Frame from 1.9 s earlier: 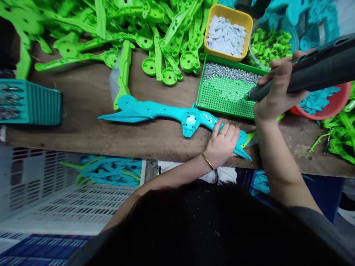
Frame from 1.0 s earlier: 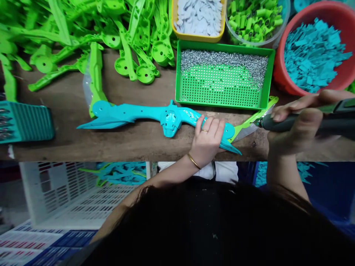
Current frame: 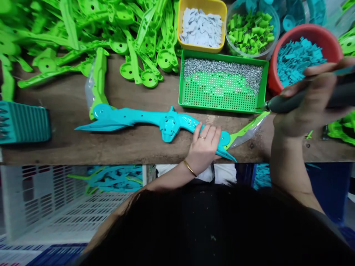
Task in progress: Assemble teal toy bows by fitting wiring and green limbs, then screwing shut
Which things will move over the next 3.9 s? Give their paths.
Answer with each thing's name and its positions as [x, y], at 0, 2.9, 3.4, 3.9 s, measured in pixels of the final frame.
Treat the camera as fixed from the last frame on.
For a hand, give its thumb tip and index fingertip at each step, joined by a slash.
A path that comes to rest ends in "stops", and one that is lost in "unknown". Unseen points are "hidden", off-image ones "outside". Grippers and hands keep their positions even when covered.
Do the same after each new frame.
teal toy bow with green limbs: [170, 124] [191, 156] [206, 184] [200, 174]
left hand: [228, 154]/[220, 129] [32, 195]/outside unknown
right hand: [319, 83]/[338, 67] [226, 197]/[231, 161] [210, 170]/[208, 161] [116, 192]/[79, 167]

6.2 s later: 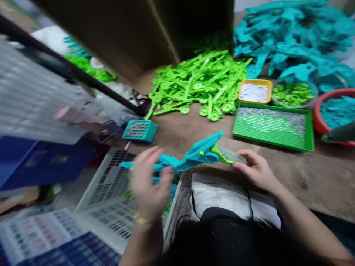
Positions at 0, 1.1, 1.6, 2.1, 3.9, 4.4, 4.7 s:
teal toy bow with green limbs: [176, 164] [165, 170] [216, 149] [202, 151] [154, 170] [163, 163] [164, 162]
left hand: [170, 165]/[164, 150] [178, 168]/[180, 155] [205, 155]/[205, 154] [150, 173]/[154, 177] [165, 166]/[162, 162] [164, 165]/[157, 155] [166, 164]/[159, 153]
right hand: [234, 164]/[234, 157] [235, 152]/[229, 164] [212, 158]/[213, 147] [218, 160]/[221, 152] [237, 93]/[225, 106] [254, 92]/[258, 87] [257, 88]/[261, 81]

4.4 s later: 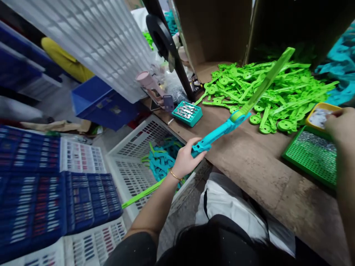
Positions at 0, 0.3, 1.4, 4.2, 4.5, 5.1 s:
teal toy bow with green limbs: [197, 149] [199, 149] [209, 152] [169, 162] hidden hidden
left hand: [204, 152]/[201, 140] [207, 152]/[204, 139] [222, 154]/[225, 141] [191, 167]/[189, 167] [214, 181]/[214, 180] unknown
right hand: [324, 119]/[330, 115] [332, 117]/[340, 111] [258, 140]/[260, 139] unknown

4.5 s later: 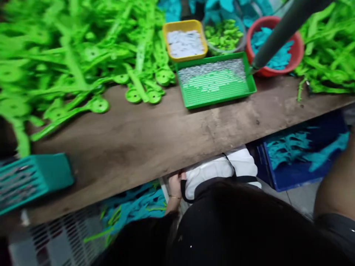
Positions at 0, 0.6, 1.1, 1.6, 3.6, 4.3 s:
teal bow half-shell with wiring: hidden hidden [316, 131] outside [211, 126] [208, 128]

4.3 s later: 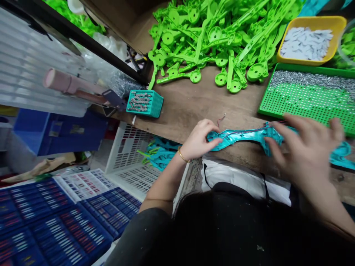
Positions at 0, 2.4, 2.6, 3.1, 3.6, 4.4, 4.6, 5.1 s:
teal bow half-shell with wiring: [269, 138] [275, 150] [280, 152] [267, 140] [264, 138] stops
left hand: [222, 139]/[220, 134] [260, 149]/[261, 144] [280, 154]/[293, 149] [266, 136]/[265, 134] [257, 143]/[255, 138] [256, 143]/[254, 137] [255, 139]/[256, 132] [240, 130]/[239, 132]
right hand: [271, 141]/[278, 127] [289, 170]/[294, 137] [280, 145]/[276, 131] [288, 141]/[285, 141] [280, 135]/[280, 138] [269, 138]/[272, 139] [267, 138]/[270, 138] [273, 140]/[269, 136]

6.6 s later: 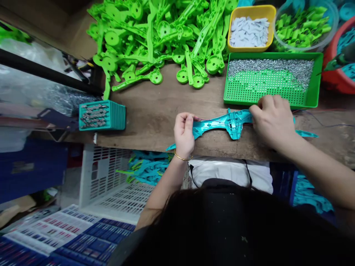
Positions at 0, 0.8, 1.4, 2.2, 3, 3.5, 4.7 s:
teal bow half-shell with wiring: [234, 124] [236, 132] [248, 135] [243, 124] [258, 125] [259, 126] [262, 124]
green bow limb with round end: [138, 78] [138, 78] [138, 78] [138, 78] [145, 76] [142, 77] [142, 77]
left hand: [191, 116]/[193, 118] [189, 111]/[188, 115] [130, 115]/[128, 116] [151, 129]/[151, 122] [136, 77]/[135, 72] unknown
right hand: [257, 112]/[254, 115] [272, 147]/[278, 123] [299, 124]/[299, 111] [179, 134]/[171, 132] [231, 128]/[229, 119] [230, 128]/[227, 120] [227, 126]/[225, 120]

